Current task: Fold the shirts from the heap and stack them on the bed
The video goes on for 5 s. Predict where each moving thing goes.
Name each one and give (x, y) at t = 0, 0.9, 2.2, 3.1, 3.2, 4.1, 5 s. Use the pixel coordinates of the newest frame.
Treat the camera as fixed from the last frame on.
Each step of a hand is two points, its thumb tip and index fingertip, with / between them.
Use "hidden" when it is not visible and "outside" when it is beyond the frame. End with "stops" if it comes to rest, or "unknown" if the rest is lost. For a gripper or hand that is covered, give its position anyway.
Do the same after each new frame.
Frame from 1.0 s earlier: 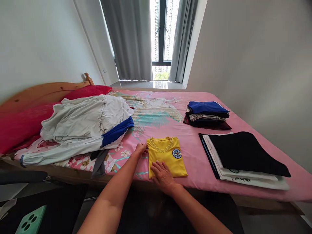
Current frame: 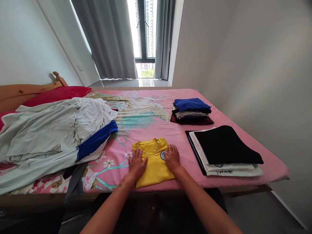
yellow V-neck shirt with badge: (153, 162) (153, 161) (153, 161) (152, 161) (152, 157) (152, 135) (149, 133)
left hand: (145, 157)/(142, 149) (154, 167)/(152, 155) (139, 166)/(135, 157) (139, 150)/(138, 149) (139, 145)/(138, 143) (143, 138)/(142, 135) (149, 139)/(149, 134)
right hand: (166, 150)/(167, 145) (162, 160)/(160, 152) (172, 153)/(175, 148) (162, 147)/(162, 145) (161, 142)/(161, 139) (163, 136)/(165, 130) (156, 137)/(158, 138)

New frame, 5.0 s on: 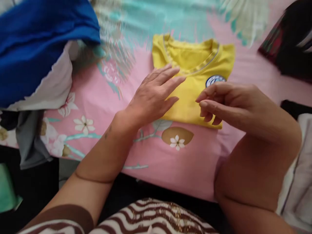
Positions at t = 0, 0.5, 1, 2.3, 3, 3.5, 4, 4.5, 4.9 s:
yellow V-neck shirt with badge: (193, 83) (193, 83) (193, 83) (186, 85) (186, 81) (178, 89) (181, 84) stops
left hand: (176, 100)/(180, 82) (180, 117)/(180, 81) (165, 92)/(157, 65) (152, 22)/(150, 11) (206, 92)/(215, 70) (219, 128)/(230, 103) (165, 54)/(170, 36) (164, 63)/(164, 43) (160, 58)/(158, 35)
right hand: (203, 104)/(201, 102) (197, 102)/(197, 101) (195, 82)/(207, 63) (171, 99)/(159, 86) (242, 59)/(231, 61) (228, 41)/(221, 56) (246, 39)/(248, 30) (204, 84)/(216, 63) (200, 100)/(213, 85)

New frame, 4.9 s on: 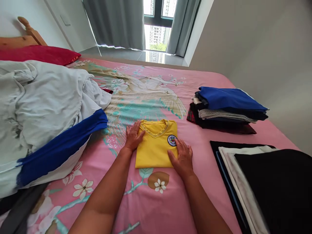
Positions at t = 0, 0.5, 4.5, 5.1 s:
yellow V-neck shirt with badge: (156, 144) (159, 144) hidden (275, 173)
left hand: (144, 131)/(142, 121) (141, 156)/(134, 145) (153, 200)/(149, 181) (153, 200)/(149, 181)
right hand: (171, 150)/(175, 140) (182, 151)/(183, 142) unknown

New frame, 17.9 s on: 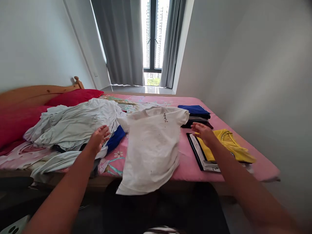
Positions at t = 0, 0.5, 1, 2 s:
white T-shirt with small chest print: (152, 148) (151, 151) (152, 150) (156, 156)
left hand: (110, 128)/(109, 128) (125, 182)/(129, 174) (121, 178)/(119, 179) (119, 186)/(116, 184)
right hand: (195, 126)/(193, 125) (179, 157)/(174, 155) (193, 160)/(197, 161) (203, 179)/(200, 169)

